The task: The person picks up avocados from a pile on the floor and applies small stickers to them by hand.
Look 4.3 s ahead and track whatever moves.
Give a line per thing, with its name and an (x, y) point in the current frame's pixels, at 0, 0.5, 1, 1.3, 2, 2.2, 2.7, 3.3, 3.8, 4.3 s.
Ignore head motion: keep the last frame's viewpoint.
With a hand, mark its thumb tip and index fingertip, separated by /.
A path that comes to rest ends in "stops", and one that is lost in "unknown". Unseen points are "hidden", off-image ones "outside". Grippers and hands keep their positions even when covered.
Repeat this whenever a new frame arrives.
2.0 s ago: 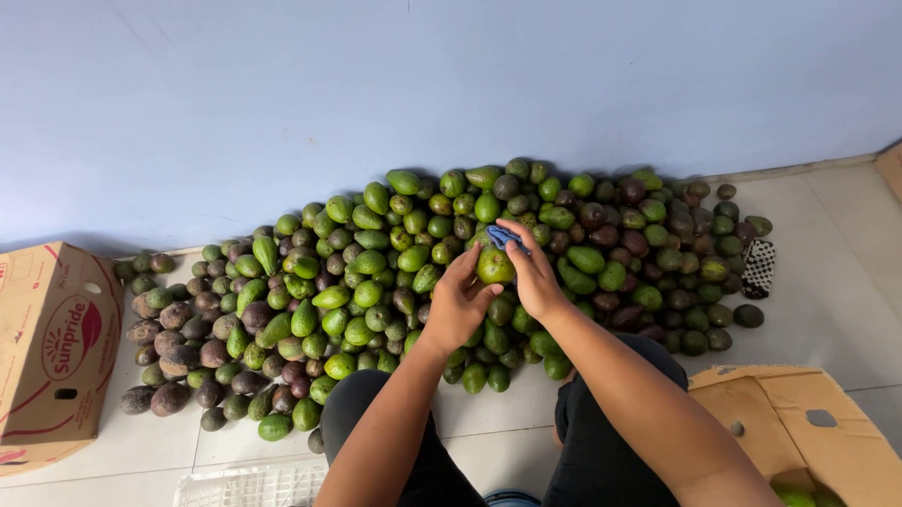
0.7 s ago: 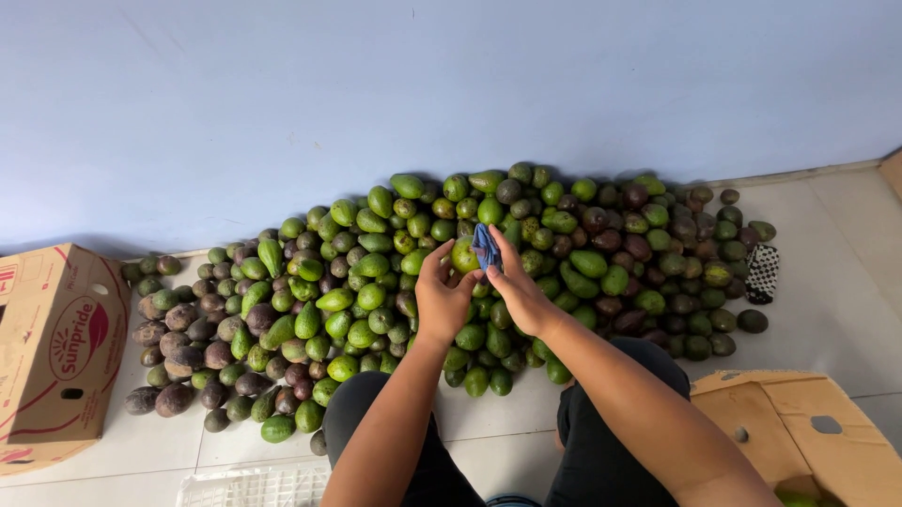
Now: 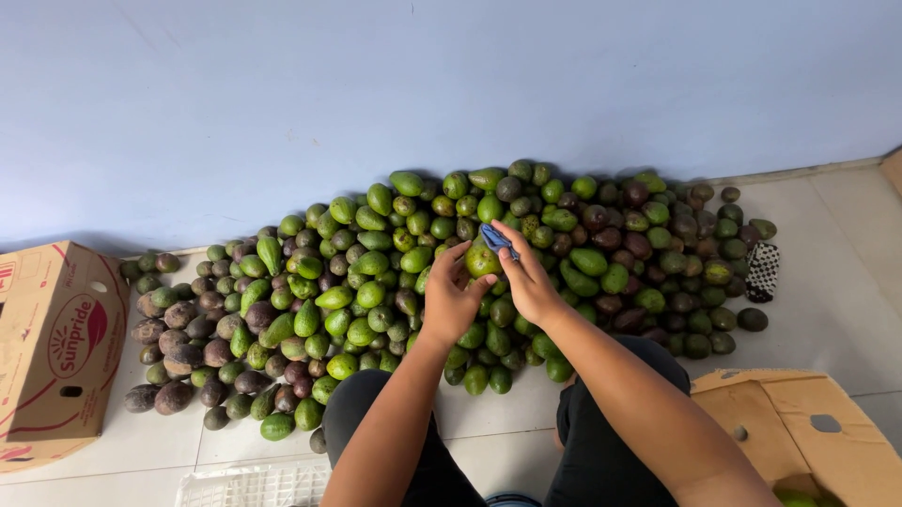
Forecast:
green avocado with dark blemishes: (482, 261) (492, 267) (470, 257) (487, 265) (478, 258) (499, 270) (475, 256) (496, 269) (487, 264) (487, 265)
left hand: (496, 275)/(468, 243) (493, 279)/(479, 246) (478, 269)/(450, 239) (498, 278)/(480, 243) (487, 272)/(465, 239) (500, 284)/(486, 245) (486, 267)/(459, 239) (501, 281)/(483, 246) (501, 279)/(478, 244) (498, 278)/(475, 245)

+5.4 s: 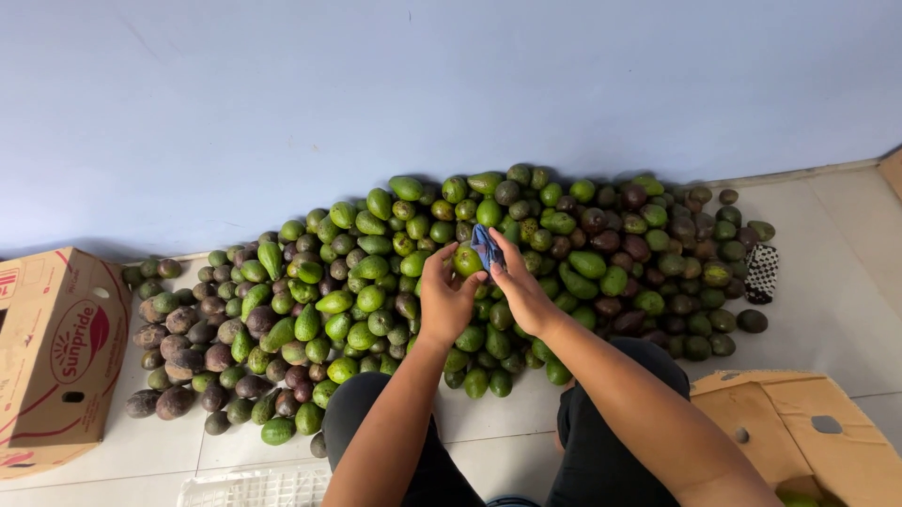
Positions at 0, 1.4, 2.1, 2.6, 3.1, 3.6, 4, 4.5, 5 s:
green avocado with dark blemishes: (468, 261) (490, 270) (490, 265) (476, 262) (493, 267) (467, 257) (495, 265) (461, 245) (453, 236)
small blue cloth: (485, 248) (497, 244) (500, 240) (489, 241) (499, 240) (485, 245) (501, 238) (540, 219) (542, 236)
left hand: (482, 272)/(453, 246) (502, 286)/(476, 246) (492, 283)/(473, 245) (489, 277)/(460, 248) (500, 282)/(479, 243) (485, 268)/(451, 238) (501, 280)/(479, 243) (466, 259)/(439, 233) (455, 247)/(430, 225)
right hand: (491, 261)/(488, 226) (505, 252)/(494, 229) (511, 251)/(501, 221) (498, 257)/(491, 227) (510, 250)/(499, 225) (499, 258)/(486, 230) (515, 239)/(503, 221) (543, 214)/(552, 211) (546, 236)/(554, 235)

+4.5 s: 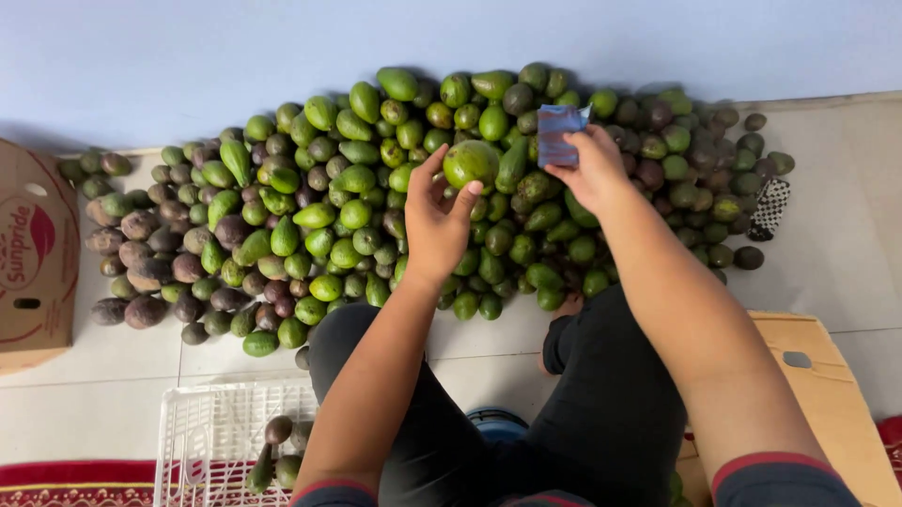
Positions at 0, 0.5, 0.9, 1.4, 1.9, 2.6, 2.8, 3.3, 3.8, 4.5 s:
green avocado with dark blemishes: (471, 165) (464, 153) (463, 146) (460, 146) (475, 164) (492, 173) stops
small blue cloth: (560, 135) (553, 154) (536, 162) (534, 159) (547, 152) stops
left hand: (477, 182)/(444, 147) (466, 167)/(434, 136) (467, 164)/(435, 129) (469, 162)/(436, 128) (485, 182)/(455, 144) (470, 187)/(468, 154) (472, 189)/(466, 158) (479, 194)/(472, 173) (480, 193)/(469, 161) (483, 195)/(471, 173)
right hand: (565, 130)/(574, 127) (558, 155)/(566, 154) (554, 166)/(567, 157) (548, 139)/(556, 136) (497, 181)/(502, 150) (516, 181)/(517, 162) (501, 196)/(509, 157) (501, 198)/(510, 156) (507, 192)/(513, 158) (505, 191)/(516, 154)

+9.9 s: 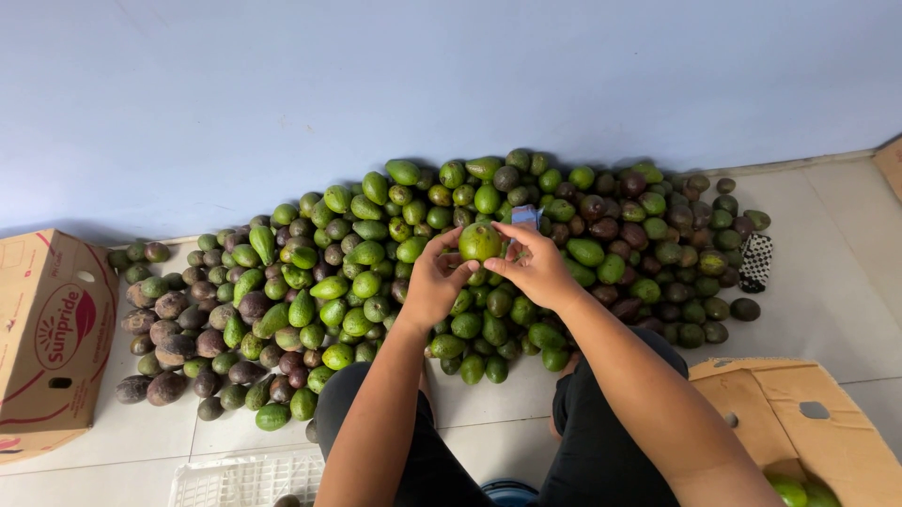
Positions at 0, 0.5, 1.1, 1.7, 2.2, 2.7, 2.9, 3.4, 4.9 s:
left hand: (475, 261)/(461, 231) (477, 263)/(460, 234) (495, 274)/(460, 228) (489, 263)/(459, 233) (477, 259)/(463, 246) (479, 257)/(461, 229) (478, 260)/(459, 245) (481, 262)/(456, 231) (473, 257)/(460, 234)
right hand: (488, 259)/(495, 223) (488, 261)/(494, 222) (490, 249)/(492, 227) (489, 256)/(492, 226) (505, 239)/(505, 228) (491, 252)/(496, 222) (495, 245)/(497, 225) (484, 260)/(494, 222) (490, 258)/(496, 224)

